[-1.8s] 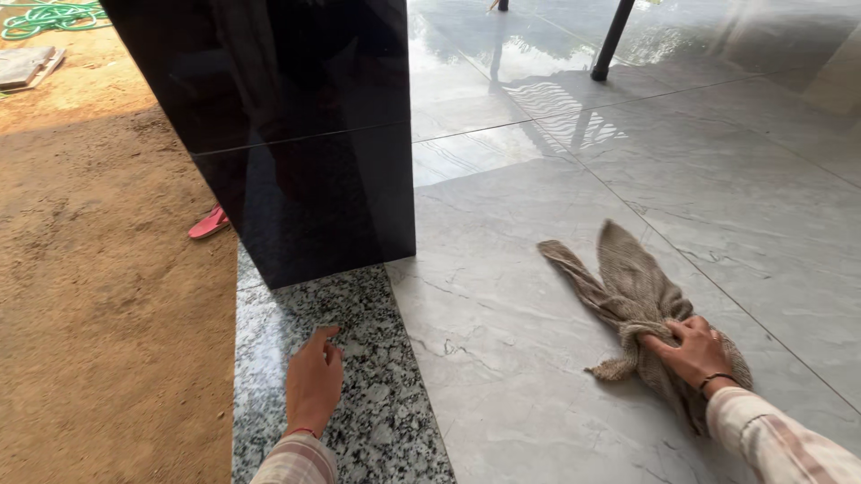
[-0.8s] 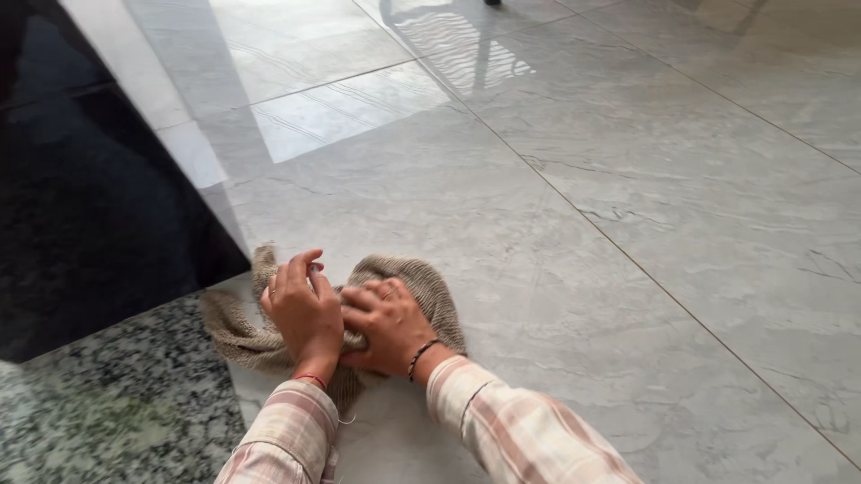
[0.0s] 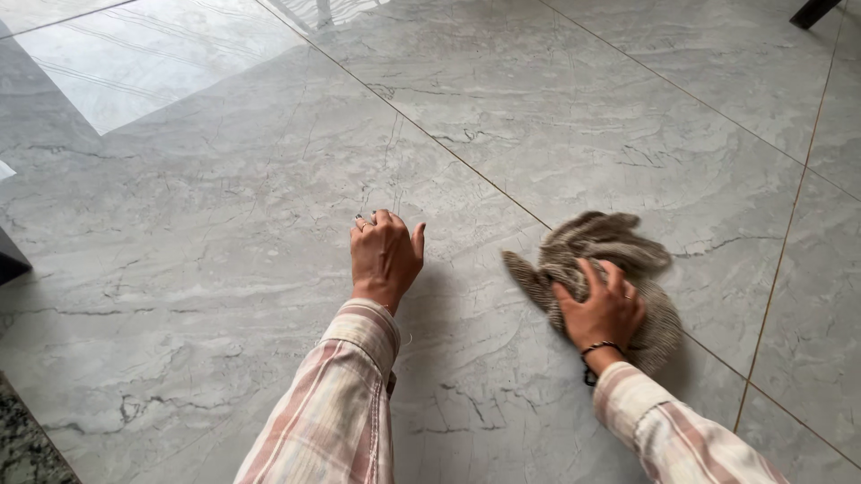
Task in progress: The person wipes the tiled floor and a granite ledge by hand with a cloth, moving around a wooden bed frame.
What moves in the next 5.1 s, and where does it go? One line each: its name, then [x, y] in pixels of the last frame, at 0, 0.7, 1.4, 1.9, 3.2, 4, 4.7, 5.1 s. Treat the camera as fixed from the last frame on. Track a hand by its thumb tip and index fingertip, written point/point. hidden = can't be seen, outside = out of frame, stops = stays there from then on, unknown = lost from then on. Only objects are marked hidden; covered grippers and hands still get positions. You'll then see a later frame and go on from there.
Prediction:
brown knitted cleaning cloth: [599, 280] [409, 257] [642, 321] [577, 328] [771, 423] [657, 405] outside [820, 477]
left hand: [420, 227]/[389, 236] [378, 258]/[364, 229] [454, 268]/[446, 232] [508, 309]/[505, 277] [518, 375]/[531, 293] [516, 359]/[528, 280] [550, 381]/[605, 316] [616, 419]/[655, 353]
right hand: [554, 287]/[581, 262] [431, 290]/[417, 245] [590, 327]/[626, 297] [582, 358]/[596, 312] [769, 445]/[802, 415] [662, 445]/[664, 392] outside/[823, 469] outside/[842, 460]

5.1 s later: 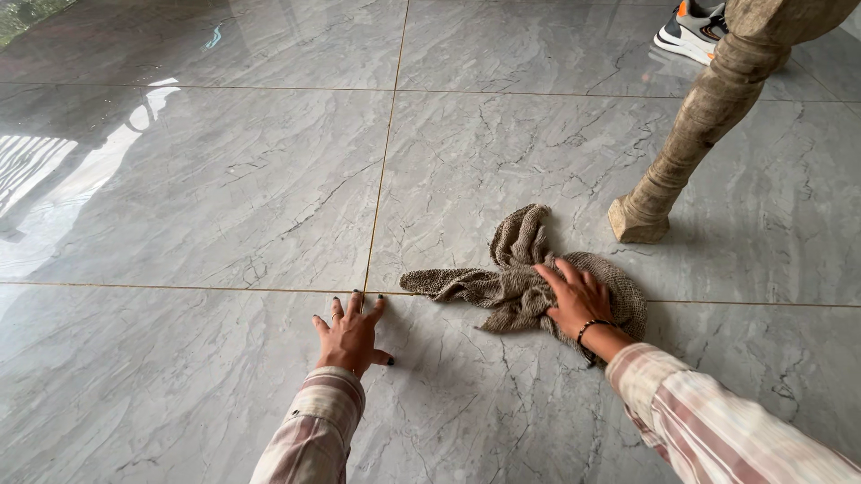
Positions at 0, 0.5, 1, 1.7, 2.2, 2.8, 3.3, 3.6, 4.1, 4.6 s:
brown knitted cleaning cloth: [538, 285] [541, 277] [356, 332] [389, 253] [236, 284] outside outside [58, 479] outside outside
left hand: [387, 367]/[382, 298] [390, 366]/[386, 297] [289, 339]/[266, 313] [139, 380]/[81, 364] outside outside outside outside outside outside
right hand: [549, 313]/[538, 264] [546, 291]/[551, 252] [357, 391]/[318, 338] [364, 256]/[374, 207] [217, 337]/[188, 282] outside outside outside outside outside

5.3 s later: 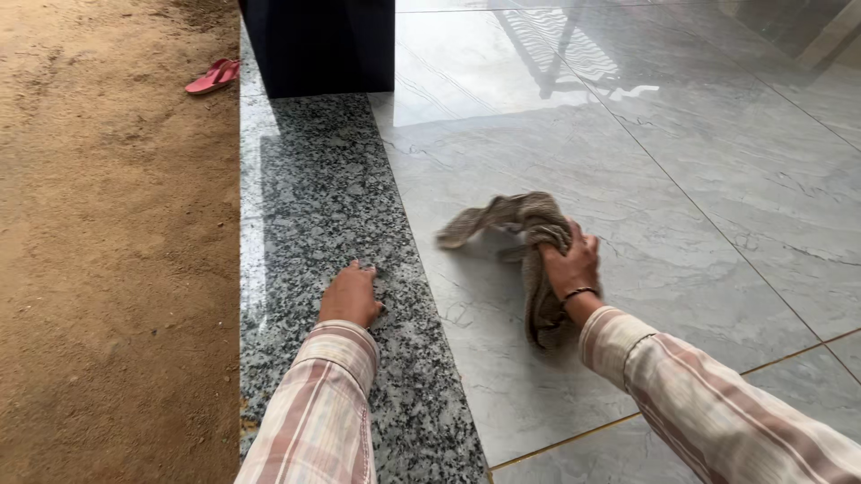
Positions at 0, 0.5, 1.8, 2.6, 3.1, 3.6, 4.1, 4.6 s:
brown knitted cleaning cloth: [538, 249] [384, 300] [325, 276] [306, 320] [307, 386] [317, 293] [530, 284] [373, 294]
left hand: [377, 306]/[372, 268] [252, 330]/[229, 312] [191, 339]/[191, 330] [226, 292]/[229, 293] [203, 315]/[211, 321] [210, 304]/[212, 298] [232, 303]/[238, 295] [333, 259]/[326, 258]
right hand: [541, 240]/[568, 217] [337, 345]/[354, 291] [307, 305]/[305, 251] [268, 383]/[242, 328] [269, 472]/[232, 425] [302, 318]/[289, 270] [496, 293]/[529, 257] [350, 340]/[348, 283]

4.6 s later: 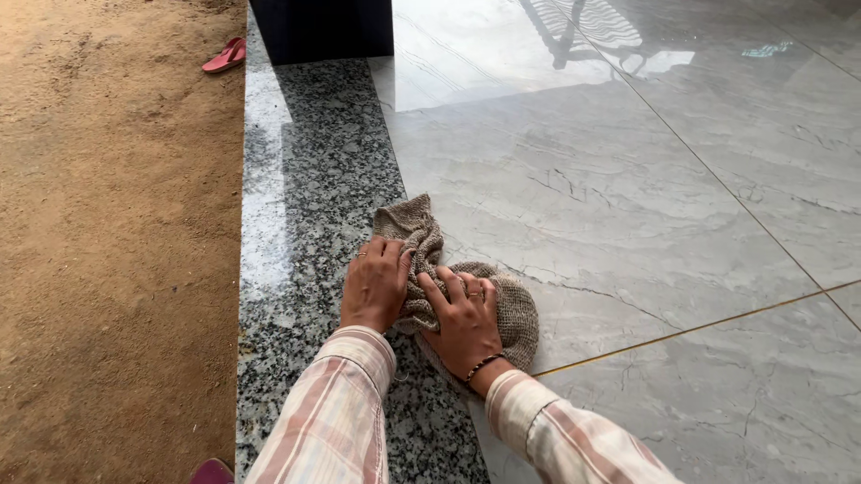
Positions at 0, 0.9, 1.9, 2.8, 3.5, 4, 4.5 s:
brown knitted cleaning cloth: [444, 285] [638, 355] [779, 426] [549, 338] outside [627, 401] [725, 419]
left hand: [408, 251]/[398, 250] [467, 268]/[458, 264] [510, 286]/[502, 271] [497, 246]/[481, 227] [736, 383]/[713, 349] [629, 366]/[590, 327] [764, 455]/[756, 387]
right hand: [421, 329]/[423, 273] [598, 361]/[629, 320] [734, 404]/[789, 391] [565, 337]/[537, 307] outside [665, 372]/[642, 348] [854, 426]/outside

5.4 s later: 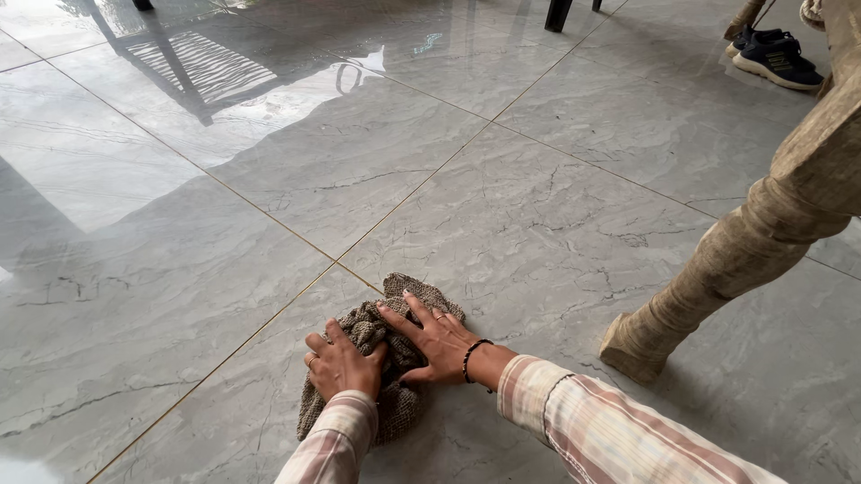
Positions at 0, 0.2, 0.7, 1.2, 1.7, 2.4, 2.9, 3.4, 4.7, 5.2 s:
brown knitted cleaning cloth: [379, 352] [419, 317] [498, 271] [508, 307] [556, 288] [553, 326] [692, 389] [716, 351] [783, 387] outside
left hand: [385, 348]/[330, 323] [431, 313]/[381, 276] [455, 256]/[459, 260] [512, 318]/[493, 306] [563, 303]/[536, 277] [577, 337]/[544, 349] [695, 388]/[671, 383] [720, 363]/[705, 343] [759, 337]/[725, 323] outside
right hand: [402, 383]/[382, 309] [441, 349]/[419, 284] [485, 259]/[502, 238] [515, 331]/[525, 288] [542, 285]/[573, 266] [551, 342]/[551, 313] [693, 410]/[699, 372] [678, 359]/[697, 335] [757, 398]/[758, 359] outside

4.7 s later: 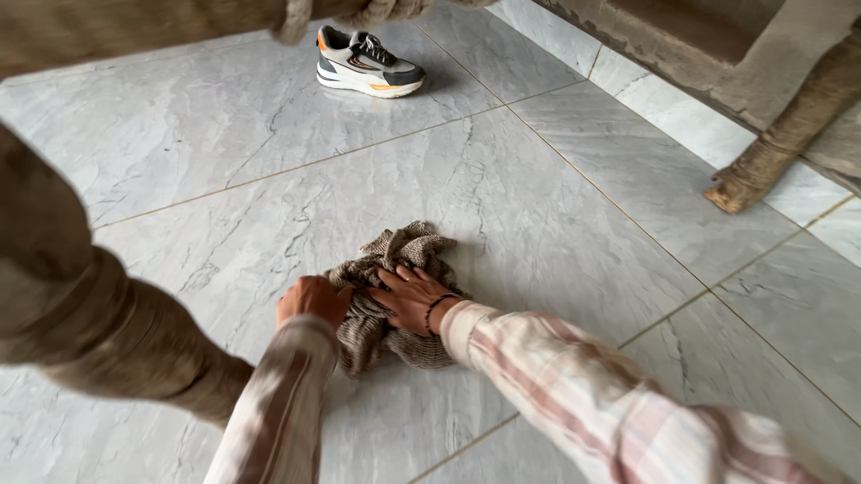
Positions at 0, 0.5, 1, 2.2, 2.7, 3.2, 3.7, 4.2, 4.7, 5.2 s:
brown knitted cleaning cloth: [394, 296] [518, 261] [570, 301] [794, 333] [619, 284] [843, 365] [520, 293] [538, 230] [692, 269] [775, 330]
left hand: [346, 284]/[325, 293] [511, 298]/[501, 272] [570, 350]/[543, 343] [532, 361]/[546, 294] [552, 327]/[528, 294] [567, 314]/[548, 291] [489, 235]/[466, 209] [565, 224]/[543, 196] [739, 310]/[729, 264] [793, 388]/[799, 330]
right hand: [391, 321]/[370, 290] [521, 268]/[528, 242] [573, 323]/[583, 289] [728, 309]/[773, 295] [590, 304]/[613, 274] [793, 359]/[859, 372] [484, 330]/[472, 288] [560, 236]/[556, 216] [719, 291]/[736, 259] [788, 356]/[821, 319]

